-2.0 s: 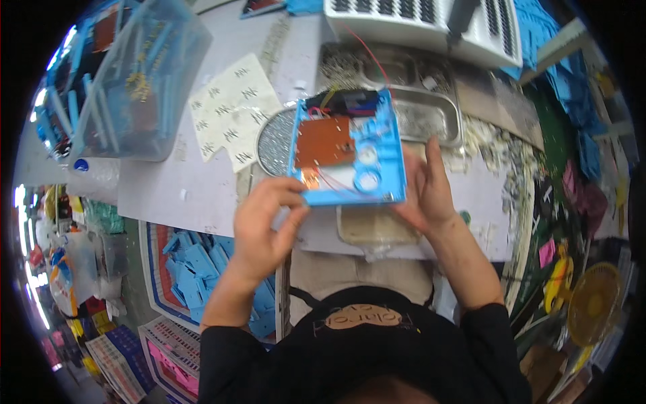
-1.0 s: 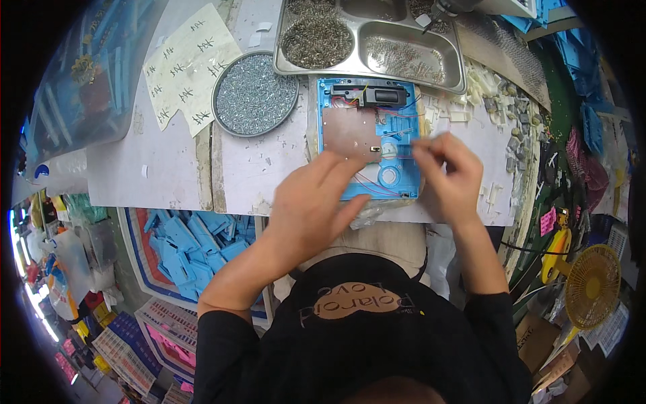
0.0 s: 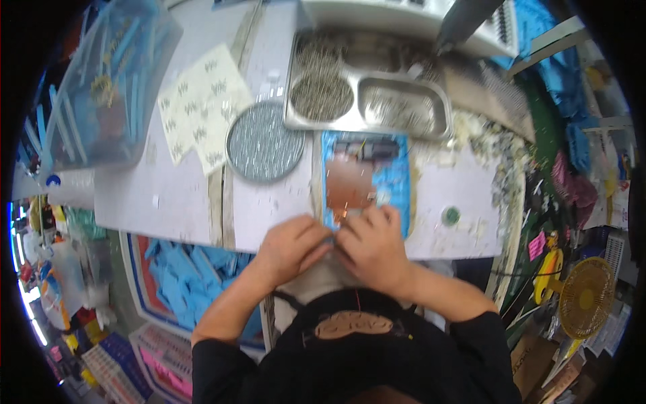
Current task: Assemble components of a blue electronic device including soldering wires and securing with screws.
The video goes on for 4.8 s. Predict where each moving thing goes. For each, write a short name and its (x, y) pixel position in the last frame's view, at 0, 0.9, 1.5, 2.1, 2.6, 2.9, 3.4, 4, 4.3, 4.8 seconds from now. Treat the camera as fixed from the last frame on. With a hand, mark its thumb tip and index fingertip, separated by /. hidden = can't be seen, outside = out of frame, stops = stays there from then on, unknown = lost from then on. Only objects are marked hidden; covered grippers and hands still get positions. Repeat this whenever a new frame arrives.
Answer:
small round black speaker: hidden hidden hidden (398, 208) (382, 220) stops
white plastic button with stem: hidden hidden hidden hidden hidden hidden (458, 174) (465, 191) (459, 192) (465, 189)
left hand: (325, 246)/(328, 232) (325, 251)/(329, 241) (323, 247)/(325, 236) (325, 248)/(328, 236) (326, 246)/(330, 234) (323, 248)/(326, 236) (386, 132)/(383, 123) (408, 96)/(405, 88) (416, 94)/(413, 84) (417, 102)/(410, 93)
right hand: (340, 251)/(343, 240) outside outside (422, 197)/(418, 184) (392, 224)/(390, 214) (409, 212)/(409, 198) (462, 185)/(468, 174) (468, 202)/(473, 190) (464, 204)/(470, 192) (466, 199)/(472, 187)

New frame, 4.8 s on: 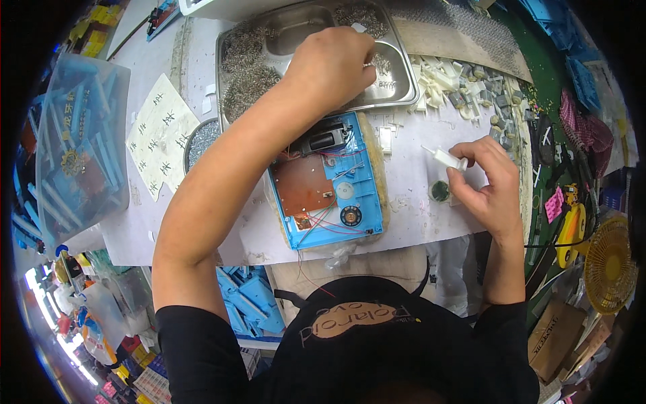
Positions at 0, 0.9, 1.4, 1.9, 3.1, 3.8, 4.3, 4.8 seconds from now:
white plastic button with stem: (448, 160) (434, 175) (437, 168) (388, 236) (354, 189) (351, 188) (357, 189) (357, 189)
small metal spring: hidden (346, 86) (358, 156) (367, 233) (339, 191) hidden hidden hidden
left hand: (368, 66)/(358, 58) (352, 103)/(346, 93) (378, 82)/(381, 75) (354, 236)/(365, 229) (327, 180)/(324, 177) (237, 224)/(237, 216) (236, 221)/(235, 215) (279, 232)/(282, 226)
right hand: (452, 171)/(457, 155) (442, 189)/(449, 169) (443, 183)/(449, 163) (405, 241)/(403, 224) (376, 195)/(367, 179) (373, 193)/(365, 180) (494, 169)/(495, 157) (491, 129)/(489, 113)

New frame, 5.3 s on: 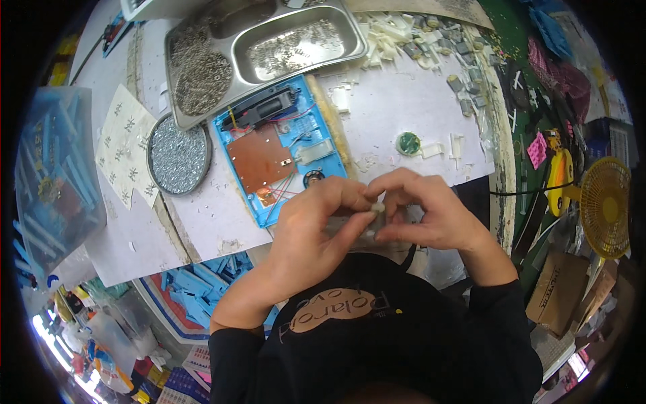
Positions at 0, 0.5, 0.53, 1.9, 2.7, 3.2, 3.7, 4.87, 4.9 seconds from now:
gray plastic button: (378, 214) (417, 140) (415, 140) (358, 188) (346, 205) (394, 141) (372, 95) (384, 95) (379, 96)
left hand: (364, 218)/(363, 206) (329, 219)/(331, 208) (329, 219)/(331, 208) (346, 215)/(334, 196) (334, 215)/(328, 207) (303, 128)/(288, 106) (283, 135)/(282, 119) (280, 162)/(272, 154) (282, 156)/(275, 147)
right hand: (380, 238)/(365, 195) (426, 153)/(417, 126) (424, 153)/(416, 128) (358, 209)/(349, 170) (361, 212)/(350, 199) (392, 151)/(394, 131) (372, 110)/(371, 82) (385, 110)/(385, 83) (382, 110)/(381, 83)

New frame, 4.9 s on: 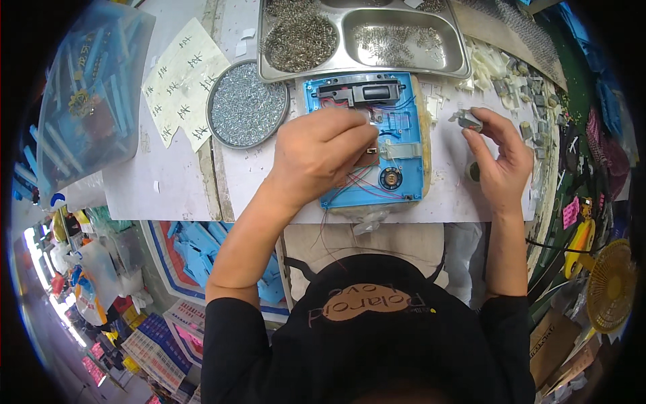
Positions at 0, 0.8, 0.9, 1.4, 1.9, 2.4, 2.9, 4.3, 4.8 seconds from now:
gray plastic button: (468, 120) (459, 120) (458, 121) (410, 119) (402, 120) (399, 121) (396, 119) (412, 119) (412, 119)
black-handled soldering iron: hidden hidden hidden hidden hidden hidden hidden (516, 189) (473, 178)
left hand: (368, 143)/(368, 132) (389, 124)/(399, 116) (391, 123)/(402, 115) (362, 145)/(366, 135) (362, 142)/(364, 132) (366, 134)/(370, 125) (370, 117)/(374, 111) (391, 133)/(397, 124) (389, 134)/(397, 123)
right hand: (466, 134)/(474, 110) (457, 132)/(463, 109) (456, 132)/(462, 109) (412, 131)/(413, 108) (411, 129)/(411, 111) (409, 127)/(410, 105) (394, 137)/(402, 130) (517, 197)/(527, 181) (455, 181)/(470, 164)

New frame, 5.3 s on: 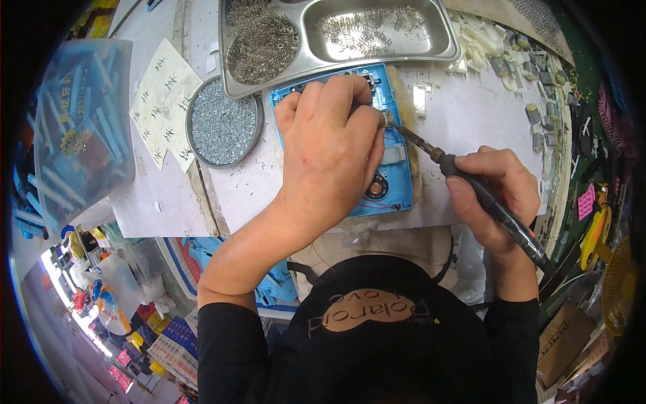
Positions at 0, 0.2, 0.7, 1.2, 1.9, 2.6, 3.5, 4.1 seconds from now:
black-handled soldering iron: (466, 179) (467, 179) (476, 181) (486, 180) (482, 175) (477, 167) (474, 168) (468, 167)
right hand: (446, 182)/(461, 163) (446, 182)/(463, 163) (452, 182)/(470, 161) (464, 182)/(483, 159) (458, 178)/(479, 155) (456, 169)/(473, 149) (451, 171)/(468, 148) (446, 170)/(462, 149)

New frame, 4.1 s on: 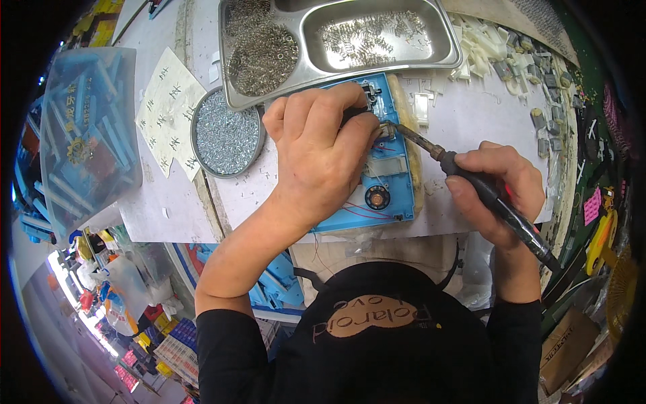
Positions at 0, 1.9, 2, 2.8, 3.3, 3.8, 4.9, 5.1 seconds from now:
black-handled soldering iron: (469, 179) (493, 168) (492, 167) (499, 168) (458, 179) (429, 178) (431, 177) (436, 176)
left hand: (368, 132)/(373, 121) (324, 166)/(330, 146) (334, 166)/(344, 147) (339, 147)/(340, 139) (325, 137)/(325, 129) (333, 135)/(327, 132) stops
right hand: (448, 181)/(463, 160) (476, 174)/(490, 151) (475, 173)/(488, 150) (485, 167)/(498, 144) (437, 186)/(454, 159) (405, 184)/(420, 156) (409, 180)/(423, 156) (412, 183)/(427, 156)

